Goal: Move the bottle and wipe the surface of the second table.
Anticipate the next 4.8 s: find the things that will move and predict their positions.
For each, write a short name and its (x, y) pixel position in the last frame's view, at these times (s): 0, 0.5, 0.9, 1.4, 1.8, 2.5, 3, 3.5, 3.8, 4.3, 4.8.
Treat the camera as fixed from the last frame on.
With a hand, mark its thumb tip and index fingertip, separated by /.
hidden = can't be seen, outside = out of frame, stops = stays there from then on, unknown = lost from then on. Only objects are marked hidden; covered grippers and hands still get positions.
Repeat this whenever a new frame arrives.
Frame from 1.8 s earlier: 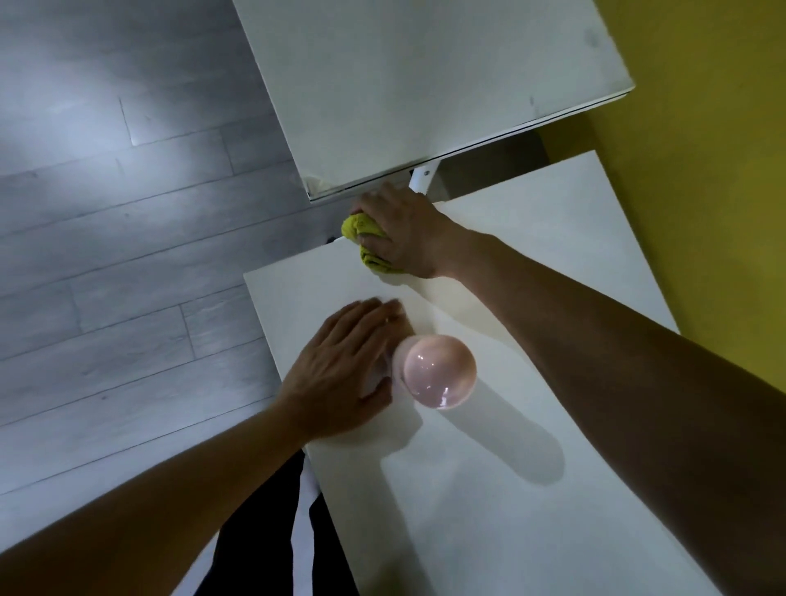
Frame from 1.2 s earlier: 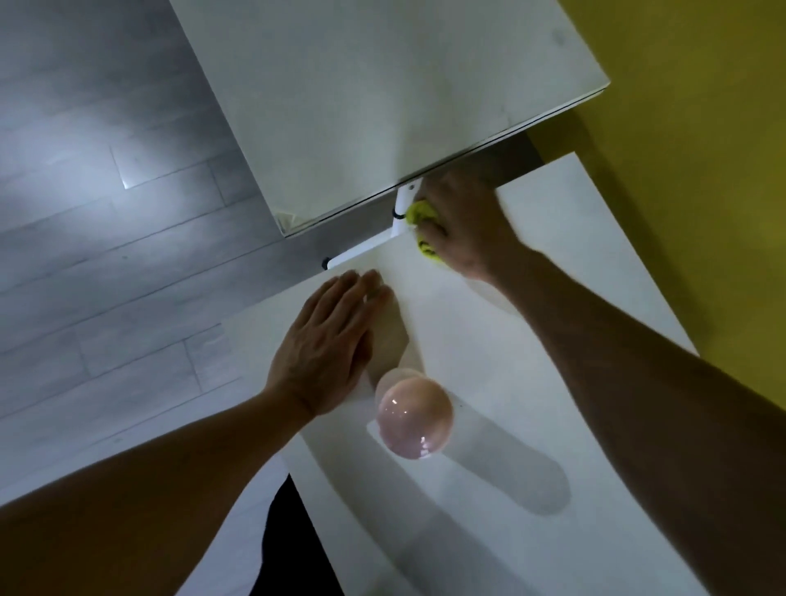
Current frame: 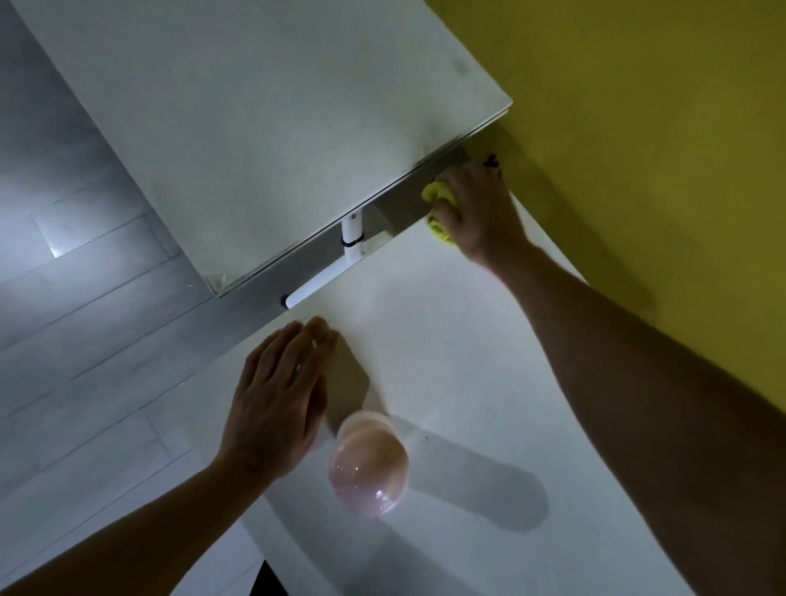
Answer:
yellow and black cleaning cloth: (446, 211) (409, 246) (470, 178) (553, 259) (496, 186) (548, 252) (622, 338) (582, 290) (690, 417) (603, 318) (718, 448)
left hand: (320, 377)/(325, 333) (392, 329)/(399, 299) (459, 298)/(474, 257) (460, 291)/(476, 251) (460, 289)/(478, 250) (467, 297)/(479, 255) (561, 354)/(549, 286) (572, 392)/(544, 326) (571, 392)/(549, 325) (568, 390)/(545, 323) (572, 390)/(553, 325)
right hand: (435, 204)/(445, 192) (404, 239)/(403, 213) (466, 166)/(483, 152) (551, 255)/(570, 246) (491, 179)/(514, 164) (549, 247)/(564, 233) (620, 332)/(635, 318) (581, 286)/(596, 266) (698, 411)/(695, 390) (602, 314)/(620, 295) (728, 443)/(730, 432)

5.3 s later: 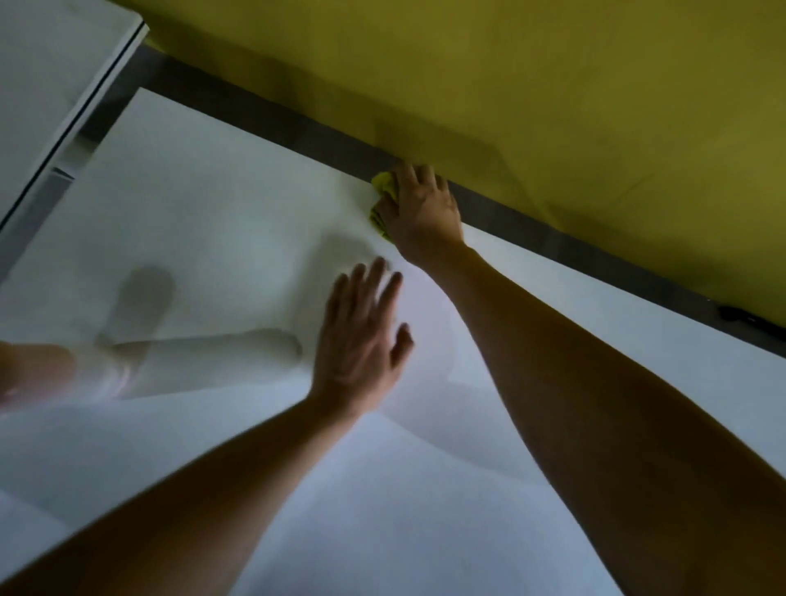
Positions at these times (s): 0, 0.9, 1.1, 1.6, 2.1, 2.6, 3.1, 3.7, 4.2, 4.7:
yellow and black cleaning cloth: (387, 203) (413, 222) (507, 261) (450, 237) (586, 293) (474, 241) (631, 313) (538, 274) (672, 328) (666, 330)
left hand: (402, 323)/(390, 272) (429, 333)/(408, 279) (433, 334)/(410, 280) (428, 331)/(406, 277) (432, 331)/(407, 279) (430, 332)/(410, 281) (572, 387)/(544, 334) (568, 386)/(542, 332) (576, 387)/(539, 331) (589, 401)/(604, 364)
right hand: (380, 197)/(396, 172) (404, 211)/(409, 186) (501, 246)/(500, 230) (445, 223)/(455, 200) (586, 278)/(588, 265) (460, 238)/(480, 207) (626, 310)/(626, 278) (536, 266)/(535, 236) (663, 315)/(663, 294) (664, 323)/(659, 293)

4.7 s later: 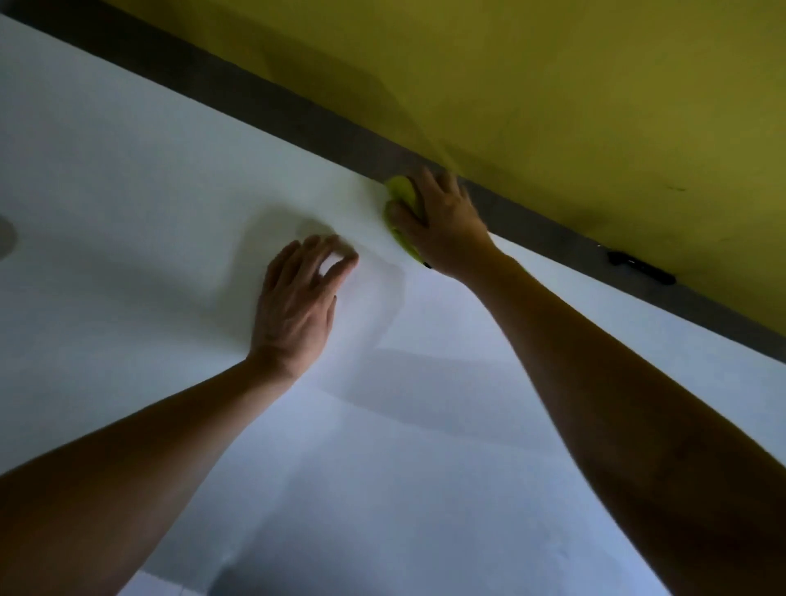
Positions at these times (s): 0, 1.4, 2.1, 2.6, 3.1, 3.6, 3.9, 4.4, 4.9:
yellow and black cleaning cloth: (407, 217) (491, 243) (683, 332) (584, 286) (630, 305) (747, 360) (751, 354) (766, 364) (724, 339)
left hand: (320, 284)/(343, 251) (419, 334)/(420, 287) (584, 397)/(583, 351) (586, 396)/(580, 348) (582, 392)/(586, 346) (593, 395)/(586, 355) (594, 402)/(602, 362) (701, 450)/(714, 411) (712, 450)/(730, 408)
right hand: (393, 206)/(404, 182) (483, 242)/(499, 225) (689, 331)/(682, 309) (588, 287)/(592, 262) (634, 301)/(639, 281) (762, 356)/(750, 339) (770, 357)/(754, 338) (781, 364)/(769, 345) (731, 343)/(730, 322)

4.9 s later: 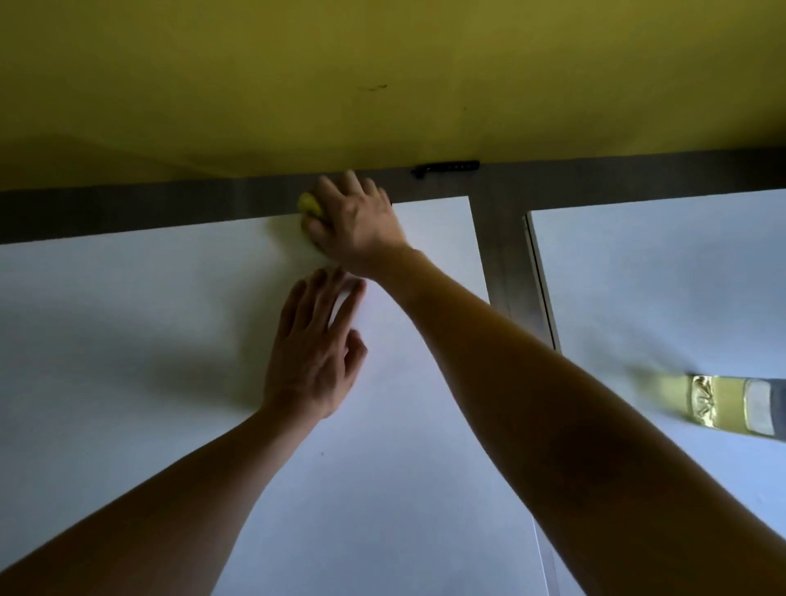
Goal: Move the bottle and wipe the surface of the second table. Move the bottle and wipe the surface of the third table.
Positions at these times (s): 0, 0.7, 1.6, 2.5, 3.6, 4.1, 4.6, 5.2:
yellow and black cleaning cloth: (314, 216) (481, 287) outside (679, 551) (765, 524) outside outside outside
clear bottle with blue cap and yellow liquid: (743, 406) (743, 406) (743, 406) (743, 406) (743, 406) (743, 406) outside outside
left hand: (352, 324)/(351, 276) (354, 332)/(357, 284) (403, 595)/(402, 534) outside/(608, 592) outside/(632, 545) (785, 467)/(747, 371) outside/(785, 393) outside
right hand: (308, 218)/(319, 197) (476, 287)/(495, 281) outside/(591, 595) (645, 592)/(647, 536) (716, 556)/(722, 505) outside outside outside

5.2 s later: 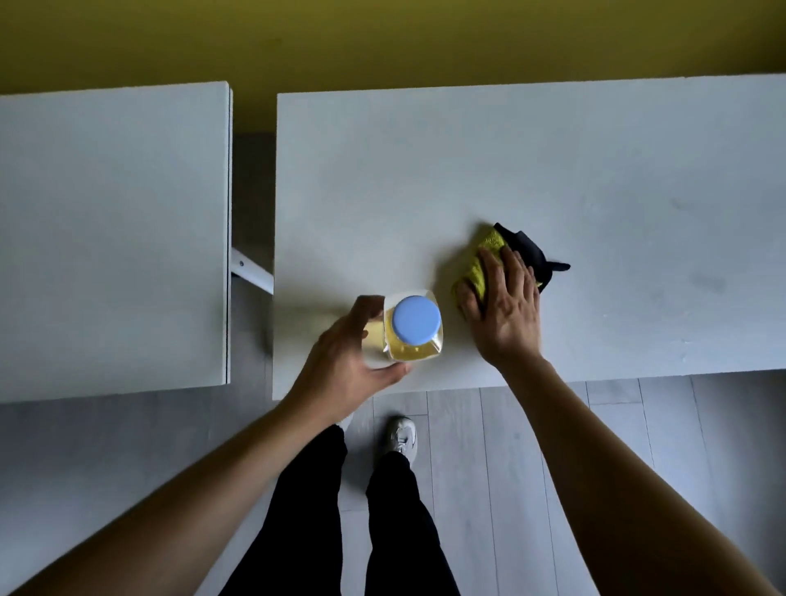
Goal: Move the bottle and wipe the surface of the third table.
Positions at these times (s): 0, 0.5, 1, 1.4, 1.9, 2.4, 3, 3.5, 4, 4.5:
yellow and black cleaning cloth: (507, 265) (438, 244) (342, 253) (463, 238) (355, 218) (435, 174) (388, 144) (312, 110) (478, 86) (369, 118)
left hand: (411, 370)/(386, 306) (339, 368)/(324, 320) (338, 370)/(318, 327) (341, 371)/(320, 327) (328, 308)/(326, 282) (347, 265)/(347, 239) (337, 251)/(341, 230) (335, 224)/(327, 197) (334, 216)/(331, 186) (331, 218)/(325, 192)
right hand: (467, 285)/(490, 253) (410, 279)/(411, 242) (338, 284)/(318, 250) (444, 268)/(438, 232) (349, 248)/(338, 216) (411, 200)/(413, 169) (375, 176)/(369, 145) (283, 139)/(285, 117) (452, 97)/(454, 82) (337, 148)/(338, 123)

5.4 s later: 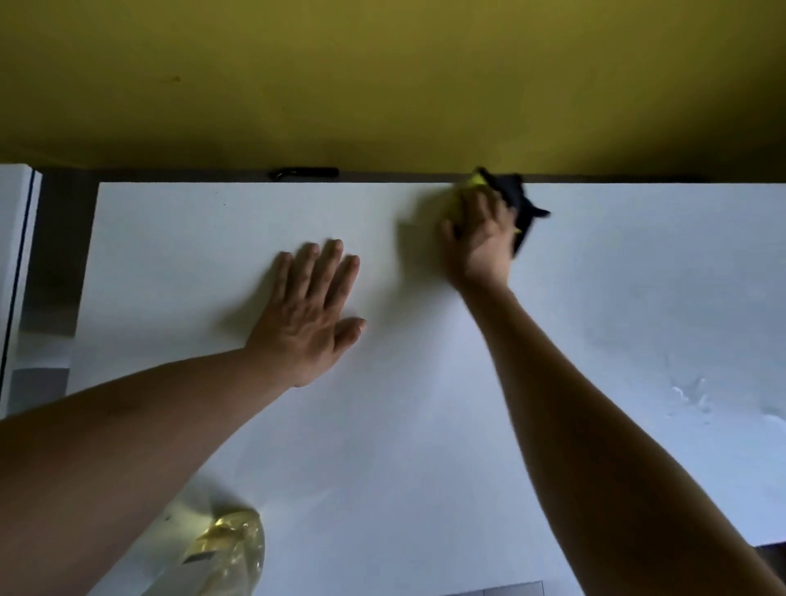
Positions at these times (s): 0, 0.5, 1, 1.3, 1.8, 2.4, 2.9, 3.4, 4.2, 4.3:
yellow and black cleaning cloth: (495, 214) (550, 223) (447, 263) (451, 294) (468, 351) (607, 421) (397, 484) (697, 484) (747, 462) outside
left hand: (359, 318)/(347, 258) (361, 318)/(349, 260) (343, 384)/(349, 256) (344, 383)/(354, 253) (342, 384)/(355, 255) (343, 438)/(402, 338) (344, 442)/(412, 334) (432, 437)/(407, 330) (528, 419)/(520, 365) (528, 404)/(519, 351)
right hand: (446, 221)/(463, 209) (520, 235)/(523, 208) (398, 284)/(415, 255) (408, 317)/(421, 286) (415, 368)/(434, 338) (562, 411)/(581, 383) (337, 520)/(362, 468) (647, 486)/(661, 451) (698, 467)/(709, 434) (750, 452)/(758, 423)

